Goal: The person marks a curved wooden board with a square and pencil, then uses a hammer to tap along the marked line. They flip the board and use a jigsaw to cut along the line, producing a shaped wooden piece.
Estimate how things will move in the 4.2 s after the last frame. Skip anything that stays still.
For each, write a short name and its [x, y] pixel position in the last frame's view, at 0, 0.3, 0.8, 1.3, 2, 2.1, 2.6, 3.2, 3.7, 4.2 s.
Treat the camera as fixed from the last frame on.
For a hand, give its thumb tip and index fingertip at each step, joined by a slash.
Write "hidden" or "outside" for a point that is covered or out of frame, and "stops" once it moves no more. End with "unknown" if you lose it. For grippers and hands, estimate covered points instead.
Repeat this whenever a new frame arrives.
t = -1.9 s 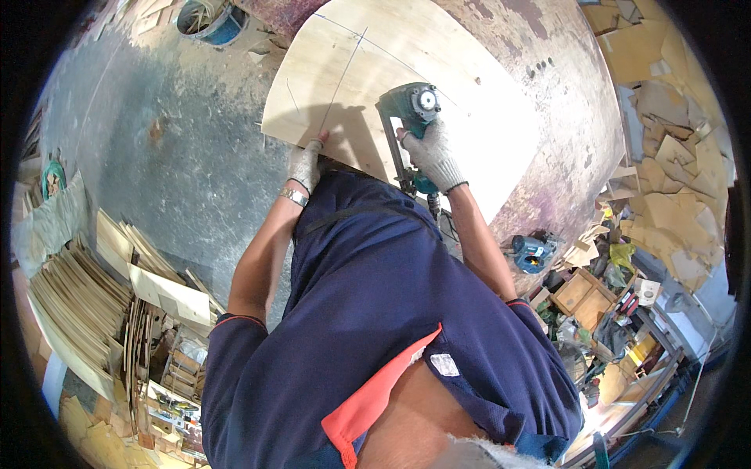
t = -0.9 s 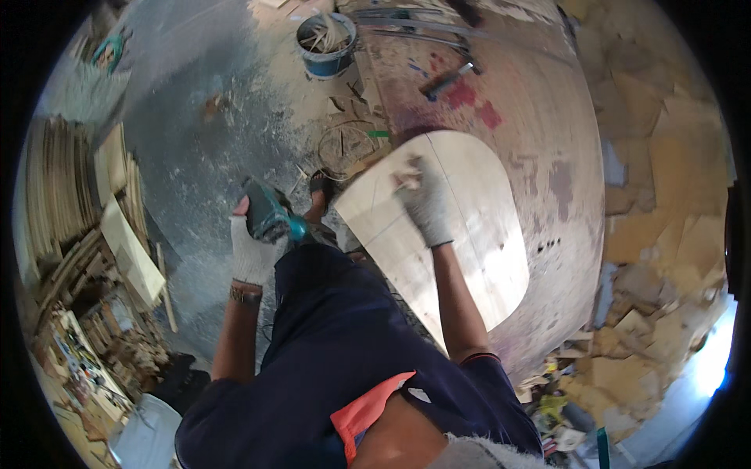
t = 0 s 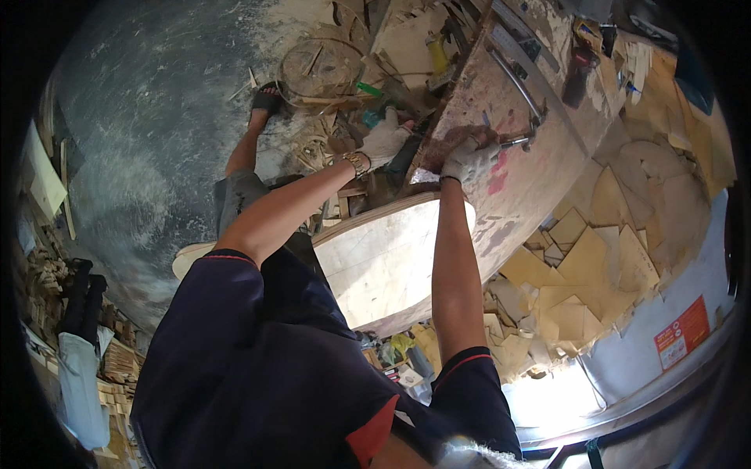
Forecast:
curved plywood board: [390, 256] [390, 256] [390, 256] [387, 253] [468, 314] [474, 304] [486, 295] [456, 318] [398, 302] [416, 286]
teal nail gun: [397, 150] [392, 115] [411, 141] hidden hidden hidden hidden hidden hidden hidden
claw hammer: [507, 143] [509, 143] [512, 186] [442, 366] [410, 376] [411, 368] [412, 343] [402, 363] [376, 352] [399, 314]
left hand: [414, 121]/[392, 115] [418, 123]/[400, 110] [348, 265]/[374, 260] [323, 252]/[347, 256] [502, 343]/[514, 346] [510, 330]/[523, 335] [512, 326]/[533, 327] [458, 333]/[483, 340] [345, 319]/[362, 322] [365, 316]/[363, 298]
right hand: [483, 131]/[498, 133] [476, 141]/[494, 135] [497, 195]/[515, 193] [413, 363]/[427, 336] [398, 359]/[393, 351] [400, 353]/[395, 346] [401, 331]/[394, 326] [407, 356]/[409, 340] [377, 340]/[372, 331] [395, 310]/[398, 297]

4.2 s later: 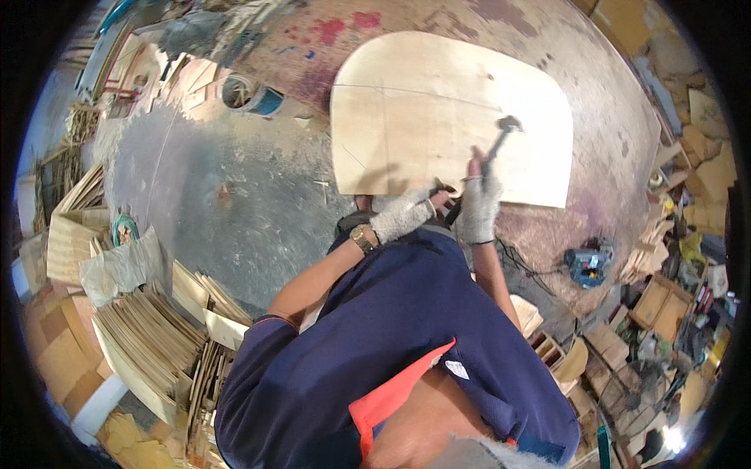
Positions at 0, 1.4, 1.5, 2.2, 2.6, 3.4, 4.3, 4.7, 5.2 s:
curved plywood board: [446, 120] [449, 131] [450, 132] [457, 148] [466, 160] [481, 176] [483, 183] stops
claw hammer: [487, 161] [277, 23] [277, 23] hidden hidden hidden hidden hidden hidden
blue and black jigsaw: [589, 263] [589, 263] [589, 263] [579, 256] [591, 248] [513, 288] [499, 270] stops
left hand: [444, 198]/[444, 190] [339, 131]/[345, 137] [341, 133]/[346, 138] [387, 209]/[394, 210] [375, 183]/[363, 186] [372, 145]/[366, 160] stops
right hand: [471, 160]/[475, 151] [408, 242]/[416, 243] [411, 241]/[420, 241] [601, 272]/[592, 263] [608, 270]/[602, 259] [518, 306]/[525, 295] [509, 290]/[514, 280] stops

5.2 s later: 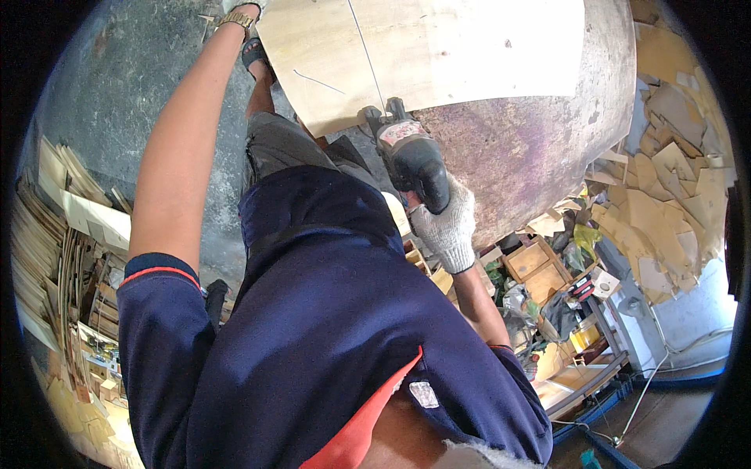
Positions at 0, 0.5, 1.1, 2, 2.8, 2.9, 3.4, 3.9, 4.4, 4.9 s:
blue and black jigsaw: [411, 157] [411, 155] [411, 152] [411, 148] [409, 145] [409, 144] [409, 141] [409, 138] stops
right hand: [413, 193]/[421, 178] [415, 190]/[421, 177] [413, 190]/[421, 176] [413, 186]/[421, 173] [412, 184]/[421, 173] [412, 184]/[422, 173] [412, 182]/[421, 170] stops

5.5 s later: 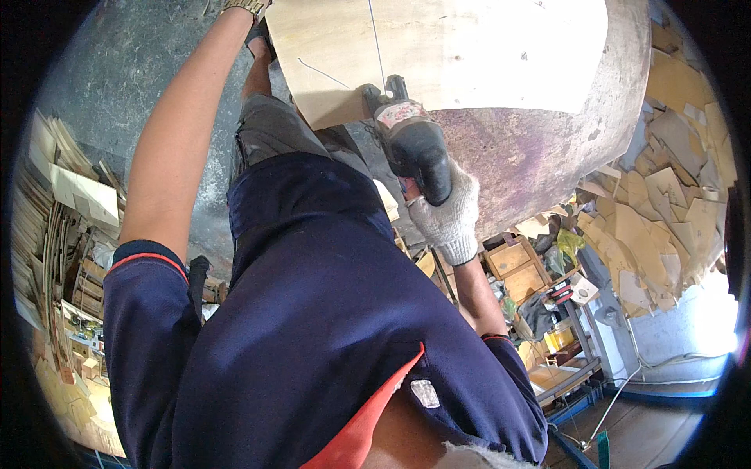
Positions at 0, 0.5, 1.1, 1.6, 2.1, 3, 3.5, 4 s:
blue and black jigsaw: [412, 140] [412, 137] [413, 136] [412, 134] [412, 132] [409, 129] stops
right hand: [410, 179]/[423, 170] [410, 178]/[422, 169] [410, 177]/[422, 165] [410, 175]/[422, 166] [410, 175]/[422, 163] [408, 172]/[421, 161] [409, 170]/[422, 157] [408, 168]/[420, 153]

